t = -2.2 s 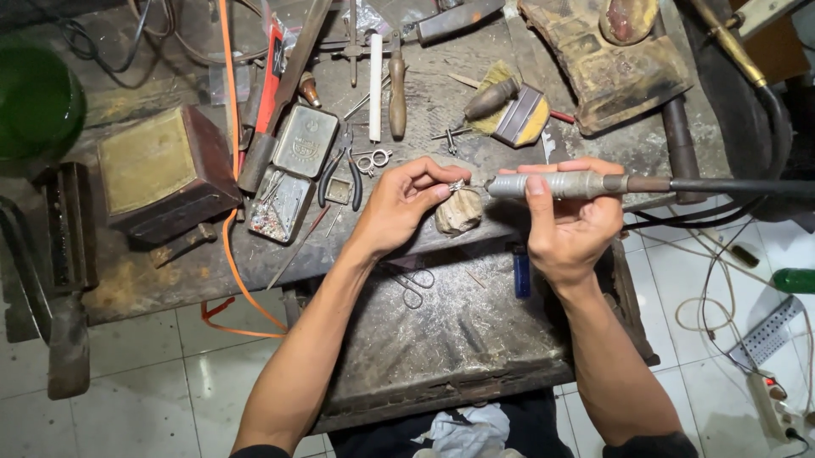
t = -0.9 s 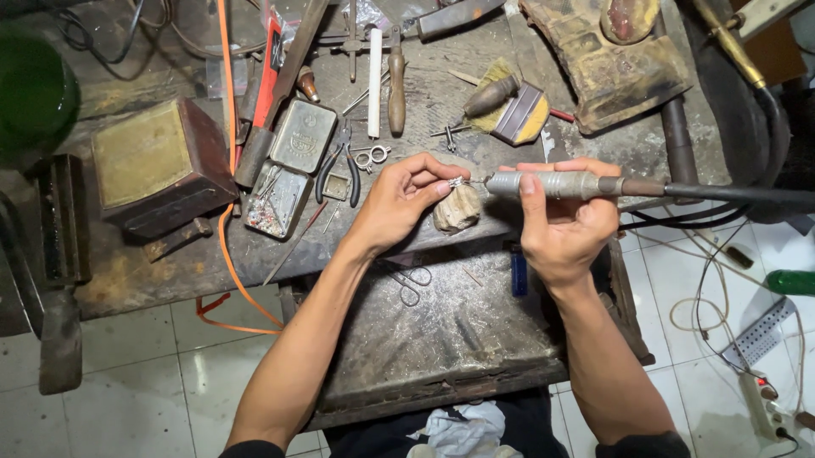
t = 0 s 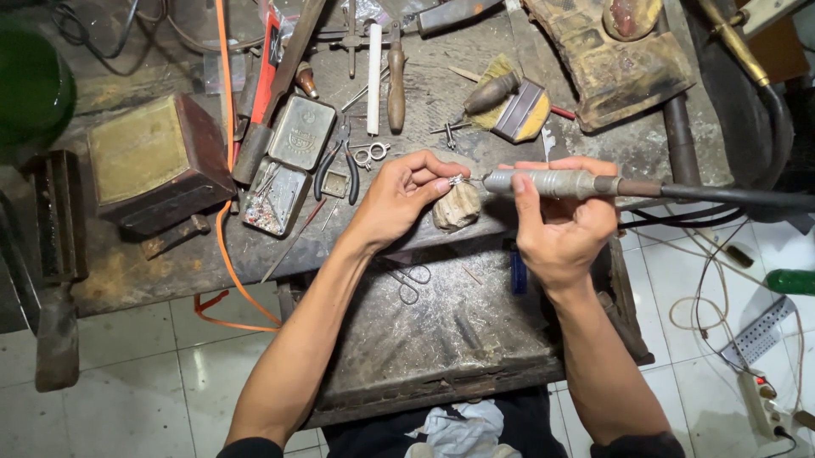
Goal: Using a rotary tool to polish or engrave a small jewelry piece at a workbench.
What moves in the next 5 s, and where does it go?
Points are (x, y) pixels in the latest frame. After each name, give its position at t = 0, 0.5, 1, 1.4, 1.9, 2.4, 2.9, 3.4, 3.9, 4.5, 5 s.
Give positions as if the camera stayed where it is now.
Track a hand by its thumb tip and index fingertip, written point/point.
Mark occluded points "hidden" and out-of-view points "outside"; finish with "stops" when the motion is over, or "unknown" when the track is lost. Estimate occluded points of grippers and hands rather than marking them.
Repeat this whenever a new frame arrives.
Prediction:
silver rotary tool handpiece: (555, 183) (533, 180) (768, 251) (740, 255) (687, 194) (498, 130) (519, 106) (507, 99) (510, 117) (519, 119) (576, 152)
silver ring: (455, 181) (458, 184) (407, 207) (347, 234) (397, 217) stops
white wax stick: (374, 79) (374, 79) (374, 79) (374, 79) (374, 79) (374, 79) (377, 78) (378, 64) (390, 121) (387, 113) (355, 70)
left hand: (450, 184)/(459, 169) (453, 187)/(459, 180) (293, 210)/(328, 199) (336, 245)/(339, 244) (334, 216)/(337, 190) (330, 156)/(333, 140) (368, 87)/(358, 80) (390, 100)/(370, 86) (389, 135)/(404, 127) (385, 132)/(401, 120) (379, 138)/(365, 86)
right hand: (516, 170)/(551, 169) (488, 171)/(518, 167) (812, 248)/(791, 245) (776, 246)/(741, 246) (686, 177)/(712, 179) (468, 114)/(496, 107) (494, 89)/(520, 84) (479, 78)/(506, 74) (501, 103)/(522, 94) (505, 102)/(523, 97) (571, 134)/(589, 133)

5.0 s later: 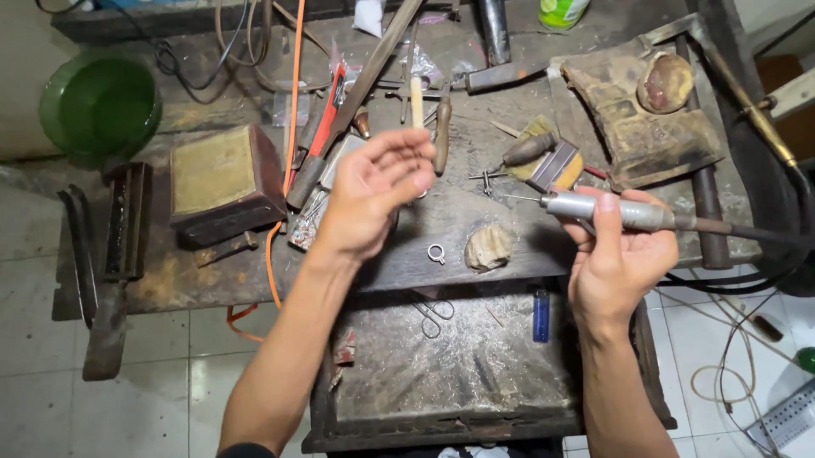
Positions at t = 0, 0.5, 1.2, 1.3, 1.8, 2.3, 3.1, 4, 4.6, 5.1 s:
silver rotary tool handpiece: (611, 212) (609, 220) (604, 222) (603, 223) (605, 221) (602, 217) (600, 220) stops
left hand: (433, 182)/(425, 135) (434, 230)/(448, 193) (427, 268)/(451, 208) (426, 270)/(452, 211) (435, 254)/(446, 196) (461, 239)/(462, 218) (434, 295)/(451, 233) (429, 293)/(449, 244) (426, 288)/(446, 245) (435, 281)/(448, 247)
right hand: (608, 196)/(624, 196) (604, 206)/(618, 204) (600, 208)/(613, 204) (599, 207)/(613, 205) (599, 207)/(614, 205) (599, 204)/(617, 202) (599, 205)/(615, 203) (595, 206)/(612, 204) stops

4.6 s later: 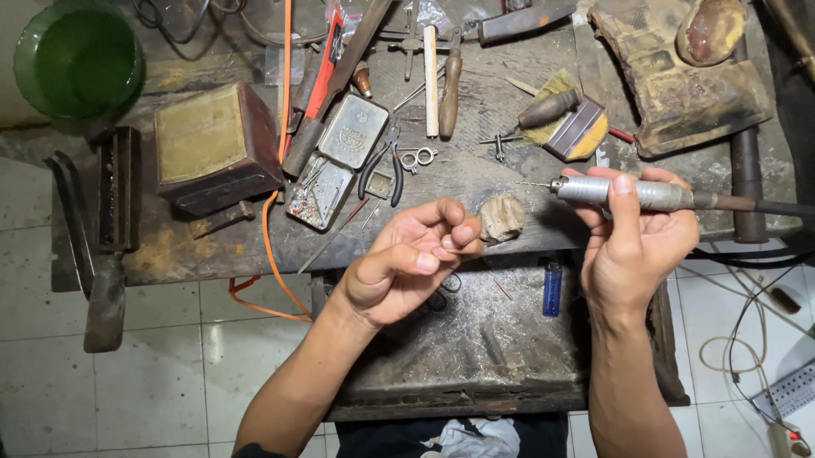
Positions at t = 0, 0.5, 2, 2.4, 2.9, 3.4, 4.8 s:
silver rotary tool handpiece: (624, 193) (624, 194) (621, 206) (616, 208) (600, 211) (596, 206) (761, 284)
left hand: (432, 269)/(455, 222) (442, 262)/(456, 223) (499, 200)/(502, 196) (502, 200)/(499, 199) (499, 198)/(490, 202) (500, 197)/(484, 200) (493, 202)/(486, 205)
right hand: (622, 178)/(644, 174) (620, 178)/(641, 174) (594, 192)/(632, 194) (587, 194)/(625, 193) (560, 199)/(593, 196) (556, 194)/(588, 191) (752, 258)/(778, 264)

